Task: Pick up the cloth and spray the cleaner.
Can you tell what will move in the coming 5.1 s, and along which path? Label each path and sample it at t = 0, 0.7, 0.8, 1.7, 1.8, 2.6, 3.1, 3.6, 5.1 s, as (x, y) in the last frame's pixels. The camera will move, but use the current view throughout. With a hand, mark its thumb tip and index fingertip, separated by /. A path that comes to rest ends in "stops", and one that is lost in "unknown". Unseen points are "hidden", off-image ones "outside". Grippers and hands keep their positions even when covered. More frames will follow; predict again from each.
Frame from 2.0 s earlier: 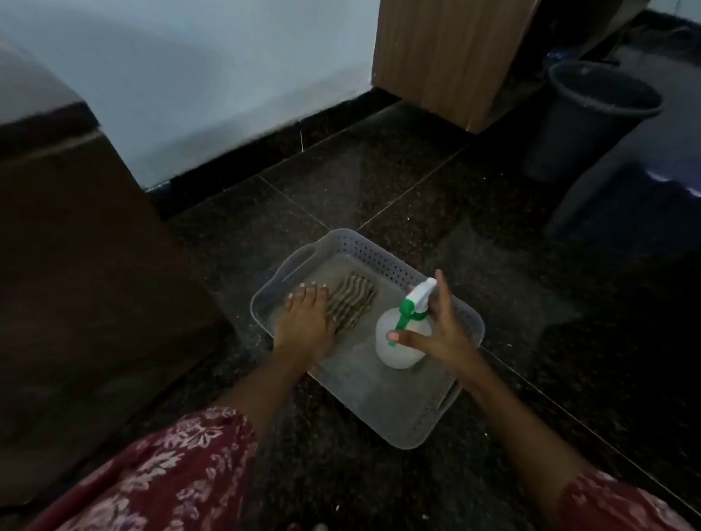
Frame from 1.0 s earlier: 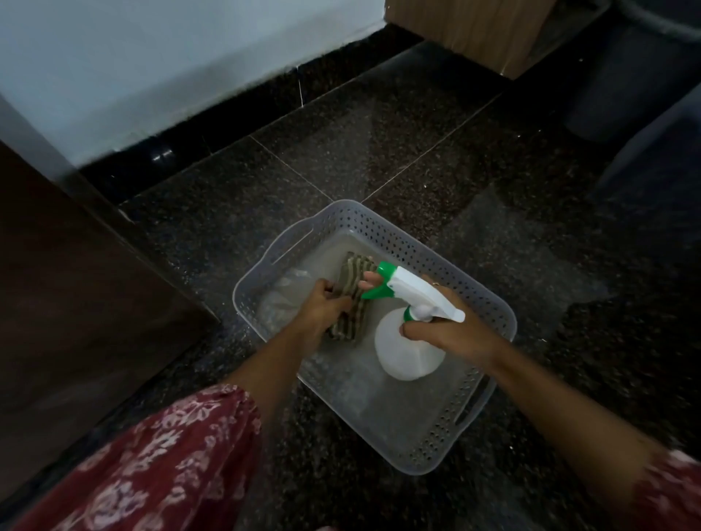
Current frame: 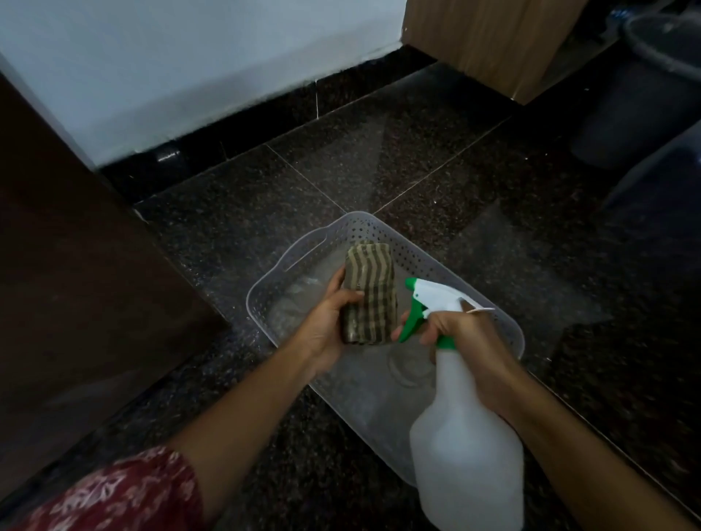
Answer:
striped green cloth: (370, 293) (368, 293) (368, 292) (370, 288) (371, 288) (372, 287) (371, 282) (373, 276) (375, 314)
white and green spray bottle: (461, 416) (462, 424) (463, 423) (464, 408) (464, 403) (457, 406) (458, 413) (462, 437) (423, 351)
left hand: (365, 294)/(364, 259) (353, 277)/(360, 260) (352, 277)/(358, 260) (351, 273)/(356, 256) (353, 272)/(358, 255) (353, 269)/(360, 252) (352, 266)/(360, 249) (351, 262)/(358, 246) (356, 302)/(358, 281)
right hand: (416, 336)/(407, 342) (413, 345)/(406, 351) (416, 347)/(398, 340) (422, 336)/(400, 301) (427, 334)/(407, 307) (415, 335)/(397, 326) (418, 333)/(405, 340) (418, 366)/(407, 353) (421, 391)/(442, 381)

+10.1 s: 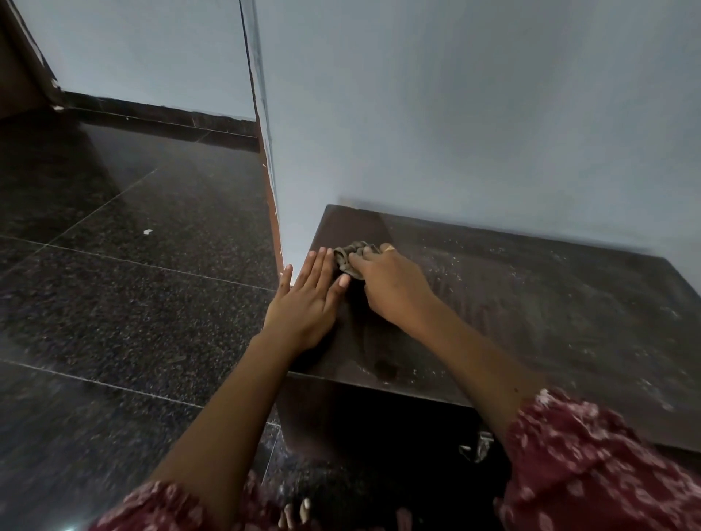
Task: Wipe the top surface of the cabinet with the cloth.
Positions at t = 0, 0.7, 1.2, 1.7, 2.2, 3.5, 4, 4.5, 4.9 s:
striped green cloth: (356, 259) (387, 361) (369, 241) (389, 226) (408, 330) (424, 215) (458, 308) (507, 391) (487, 317)
left hand: (340, 280)/(329, 248) (355, 293)/(343, 265) (359, 293)/(345, 259) (367, 294)/(345, 258) (363, 294)/(347, 261) (399, 293)/(373, 256) (398, 293)/(382, 263) (446, 322)/(425, 283) (448, 306)/(427, 271)
right hand: (367, 281)/(352, 253) (434, 393)/(387, 363) (394, 243)/(370, 230) (408, 235)/(396, 225) (434, 358)/(396, 315) (441, 227)/(429, 219) (488, 337)/(451, 296) (555, 418)/(491, 372) (530, 334)/(478, 301)

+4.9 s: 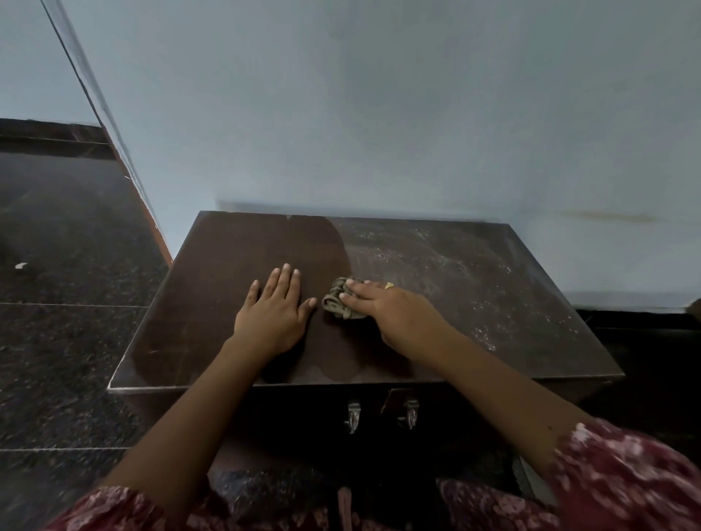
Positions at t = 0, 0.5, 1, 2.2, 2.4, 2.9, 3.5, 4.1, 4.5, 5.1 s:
striped green cloth: (344, 299) (333, 217) (364, 288) (369, 231) (374, 218) (405, 267) (468, 354) (417, 235) (432, 229) (476, 328)
left hand: (312, 294)/(295, 265) (312, 295)/(296, 262) (316, 293)/(295, 265) (346, 293)/(328, 260) (346, 293)/(328, 260) (349, 294)/(330, 262) (394, 306)/(376, 271) (394, 302)/(379, 266) (393, 304)/(378, 269) (426, 316)/(408, 281)
right hand: (381, 307)/(335, 285) (354, 229)/(333, 218) (394, 308)/(357, 276) (395, 239)/(366, 224) (394, 228)/(377, 218) (429, 289)/(405, 265) (503, 369)/(454, 331) (436, 244)/(419, 232) (451, 241)/(435, 231) (497, 363)/(467, 315)

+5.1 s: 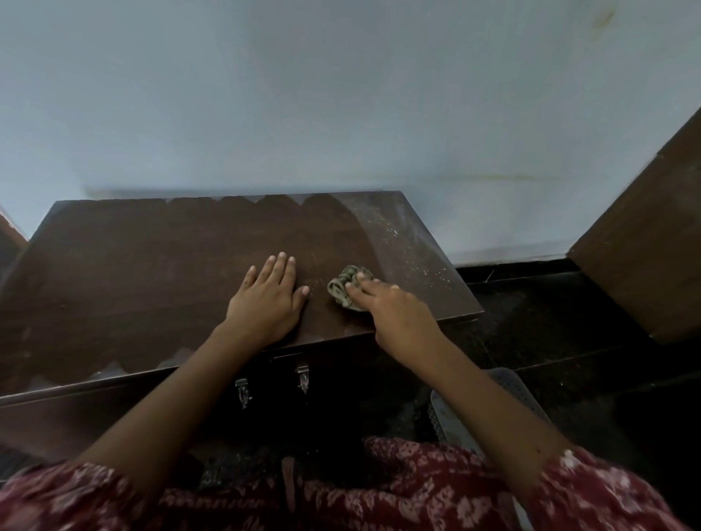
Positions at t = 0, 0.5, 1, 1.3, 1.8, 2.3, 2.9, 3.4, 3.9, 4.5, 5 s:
striped green cloth: (352, 288) (372, 277) (343, 201) (357, 196) (384, 265) (419, 289) (379, 221) (372, 183) (427, 231) (436, 253) (462, 268)
left hand: (307, 283)/(291, 252) (327, 281)/(310, 248) (328, 277)/(311, 241) (328, 280)/(311, 244) (330, 280)/(316, 246) (407, 296)/(407, 263) (369, 214)/(377, 197) (362, 206)/(378, 183) (425, 242)/(426, 228) (423, 270)/(436, 244) (452, 282)/(460, 257)
right hand: (371, 317)/(343, 276) (403, 295)/(365, 261) (363, 210)/(346, 197) (373, 207)/(359, 197) (404, 288)/(380, 254) (437, 307)/(408, 270) (382, 228)/(370, 203) (380, 198)/(382, 177) (424, 249)/(433, 227) (423, 284)/(436, 252) (449, 294)/(464, 264)

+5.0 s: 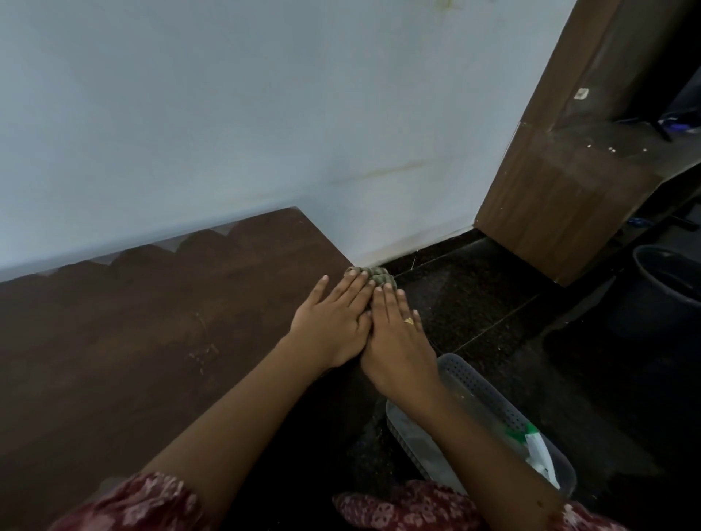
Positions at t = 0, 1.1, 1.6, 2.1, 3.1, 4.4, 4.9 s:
striped green cloth: (375, 282) (226, 212) (253, 236) (378, 283) (240, 316) (84, 257) outside
left hand: (367, 302)/(371, 270) (229, 227)/(222, 207) (262, 258)/(256, 233) (375, 302)/(375, 272) (242, 345)/(231, 303) (79, 279)/(77, 248) outside
right hand: (368, 317)/(376, 278) (235, 236)/(232, 211) (268, 268)/(267, 239) (373, 319)/(385, 281) (244, 359)/(244, 312) (95, 292)/(88, 253) outside

